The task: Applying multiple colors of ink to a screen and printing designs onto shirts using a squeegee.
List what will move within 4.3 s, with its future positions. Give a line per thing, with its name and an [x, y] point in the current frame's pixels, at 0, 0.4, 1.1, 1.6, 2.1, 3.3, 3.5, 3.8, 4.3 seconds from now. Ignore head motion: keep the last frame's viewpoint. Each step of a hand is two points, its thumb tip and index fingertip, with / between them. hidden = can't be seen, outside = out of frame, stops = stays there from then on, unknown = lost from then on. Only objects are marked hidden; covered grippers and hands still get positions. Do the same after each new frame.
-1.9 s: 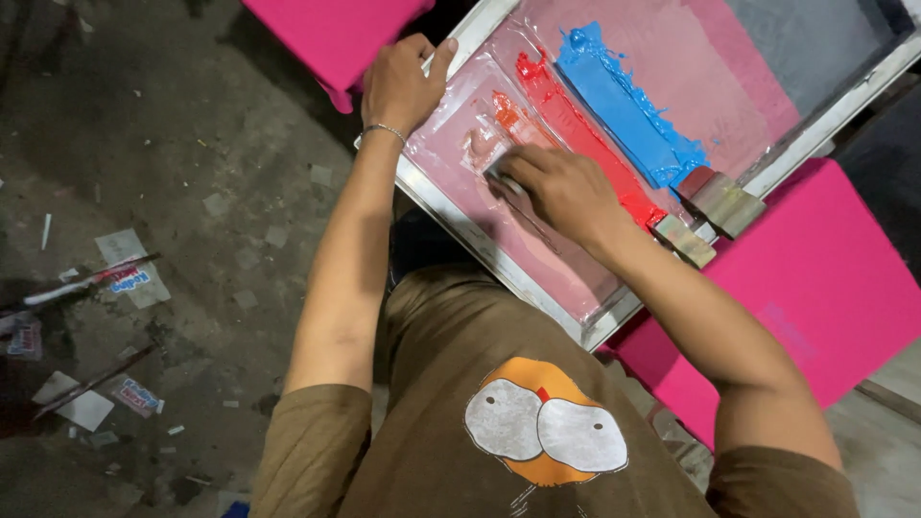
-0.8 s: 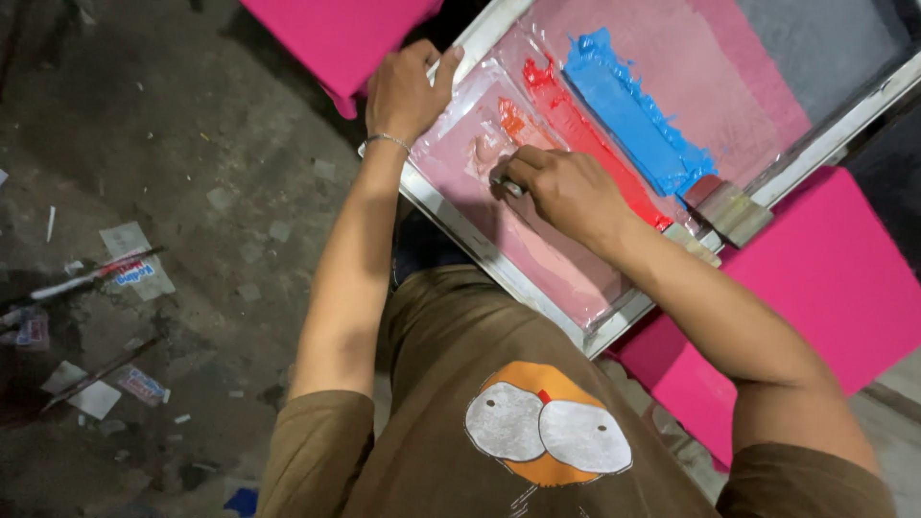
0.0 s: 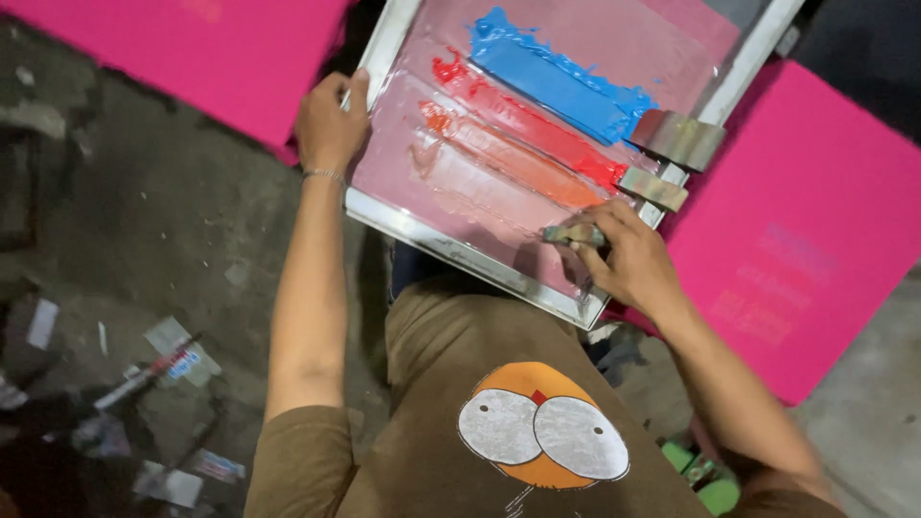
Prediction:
aluminum screen printing frame: [576, 79] [564, 72] [563, 63] [565, 56] [559, 54] [555, 71] [556, 71] [556, 58] [557, 68]
green squeegee: [573, 235] [608, 262] stops
small yellow squeegee: hidden [619, 223] [622, 225] [635, 221] [610, 206] [523, 175] [564, 194] [472, 146] [535, 172]
right hand: [585, 246]/[574, 226] [605, 265]/[631, 254] [621, 235]/[631, 220] [630, 229]/[640, 221] [602, 210]/[610, 199] [527, 184]/[530, 176] [582, 200]/[562, 196] [479, 147]/[476, 142] [543, 181]/[537, 173]

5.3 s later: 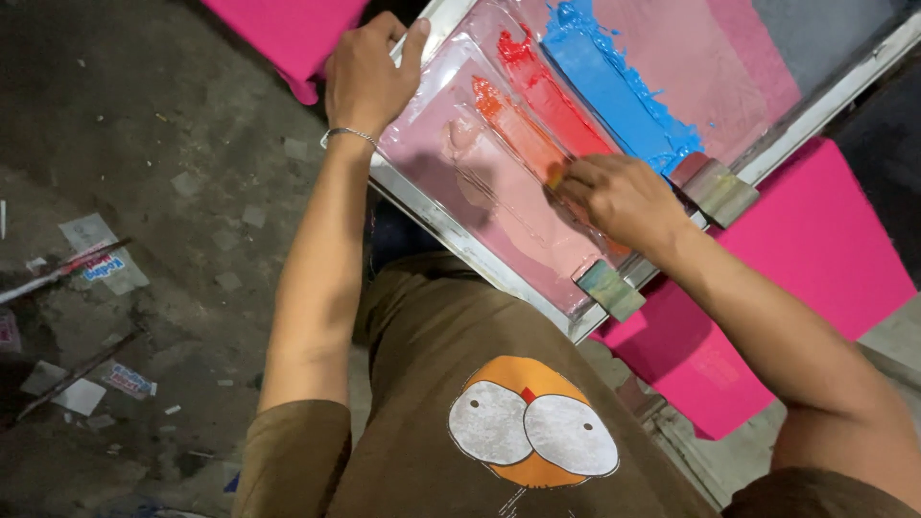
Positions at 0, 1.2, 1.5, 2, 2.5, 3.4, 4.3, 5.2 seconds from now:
small yellow squeegee: [555, 178] [571, 181] [600, 210] [598, 213] [496, 107] [581, 204] [530, 146] [635, 249]
right hand: [556, 187]/[567, 187] [587, 188]/[584, 188] [613, 219]/[604, 218] [621, 218]/[615, 204] [497, 115]/[497, 109] [591, 212]/[593, 211] [531, 154]/[540, 152] [638, 260]/[651, 243]

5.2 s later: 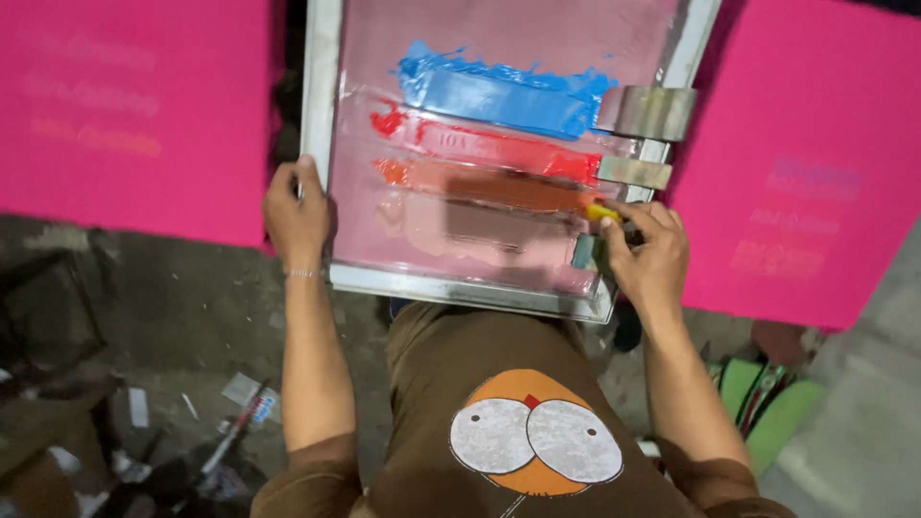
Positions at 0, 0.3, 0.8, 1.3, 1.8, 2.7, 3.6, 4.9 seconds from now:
aluminum screen printing frame: [507, 83] [498, 78] [497, 80] [498, 84] [479, 84] [487, 80] [483, 73] [503, 70]
narrow beige squeegee: [633, 173] [633, 173] [633, 173] [597, 158] [400, 155] [448, 160] [399, 152] [630, 173]
right hand: [604, 224]/[604, 205] [612, 217]/[626, 206] [635, 189]/[678, 181] [591, 159]/[609, 142] [403, 150]/[395, 150] [472, 148]/[445, 156] [442, 132]/[409, 146] [634, 165]/[678, 153]

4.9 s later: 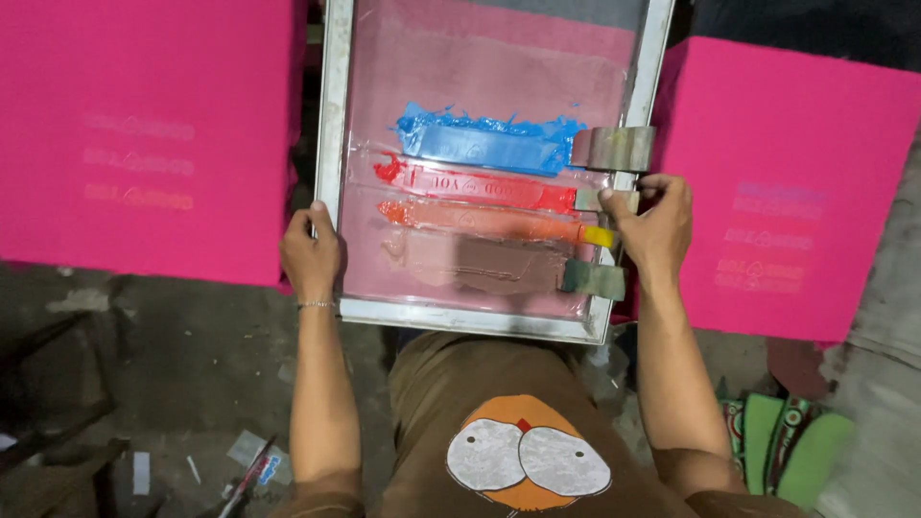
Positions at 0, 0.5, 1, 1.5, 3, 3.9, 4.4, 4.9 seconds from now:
aluminum screen printing frame: [489, 122] [478, 120] [474, 112] [480, 112] [485, 111] [477, 115] [480, 110] [492, 120]
wide red-bladed squeegee: [616, 148] [593, 132] [407, 142] [486, 152] [485, 151] [416, 143] [474, 149] [538, 160]
right hand: [610, 195]/[649, 182] [583, 135]/[602, 130] [424, 125]/[422, 135] [502, 137]/[502, 147] [514, 134]/[500, 154] [436, 125]/[434, 135] [494, 138]/[493, 147] [555, 148]/[553, 163]

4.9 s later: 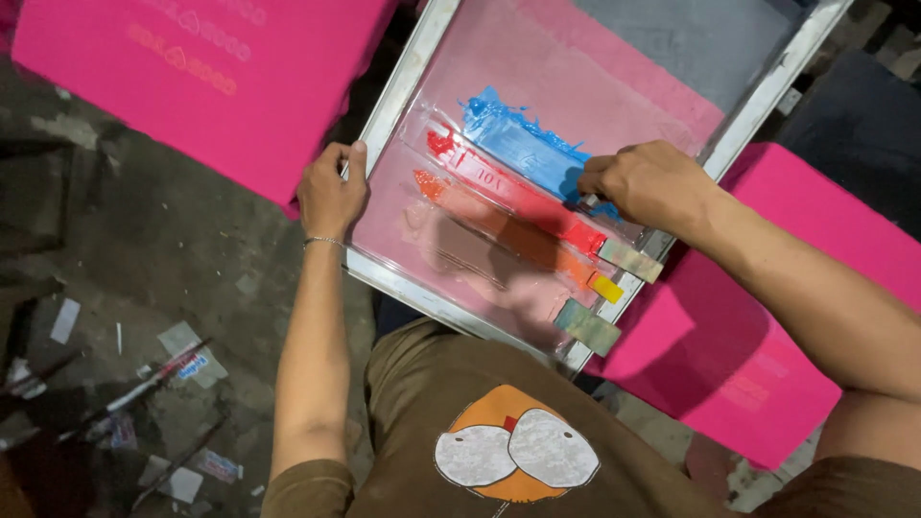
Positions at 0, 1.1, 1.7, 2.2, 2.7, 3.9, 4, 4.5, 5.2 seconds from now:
aluminum screen printing frame: [561, 137] [564, 136] [566, 144] [585, 138] [562, 132] [563, 140] [564, 142] [546, 136] [568, 139]
wide red-bladed squeegee: [591, 196] [655, 195] [668, 208] [683, 219] [674, 207] [652, 198] [618, 172] [481, 118] [543, 169]
left hand: [358, 144]/[355, 161] [360, 141]/[357, 159] [356, 143]/[358, 158] [360, 149]/[362, 168] [359, 141]/[357, 162] [383, 152]/[365, 156] stops
right hand: [611, 191]/[603, 204] [646, 203]/[660, 192] [670, 209]/[690, 212] [691, 213]/[702, 216] [674, 206]/[685, 213] [653, 202]/[671, 196] [611, 178]/[632, 160] [503, 112]/[488, 113] [564, 159]/[555, 166]

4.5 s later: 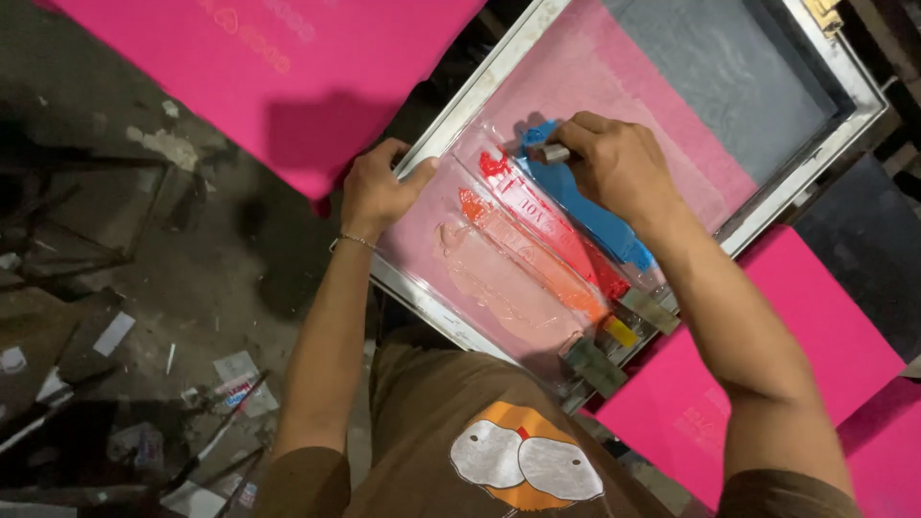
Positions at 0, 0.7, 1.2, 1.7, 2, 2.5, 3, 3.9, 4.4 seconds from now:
aluminum screen printing frame: [604, 180] [621, 185] [617, 177] [620, 186] [618, 180] [622, 181] [623, 187] [615, 185] [597, 178]
wide red-bladed squeegee: [551, 151] [598, 211] [630, 213] [575, 183] [622, 225] [578, 170] [577, 185] [694, 245] [696, 280]
right hand: [573, 149]/[561, 148] [619, 206]/[609, 211] [641, 212]/[638, 209] [601, 185]/[591, 189] [640, 230]/[631, 235] [597, 173]/[582, 169] [604, 189]/[589, 188] [688, 264]/[699, 254] [691, 292]/[717, 302]

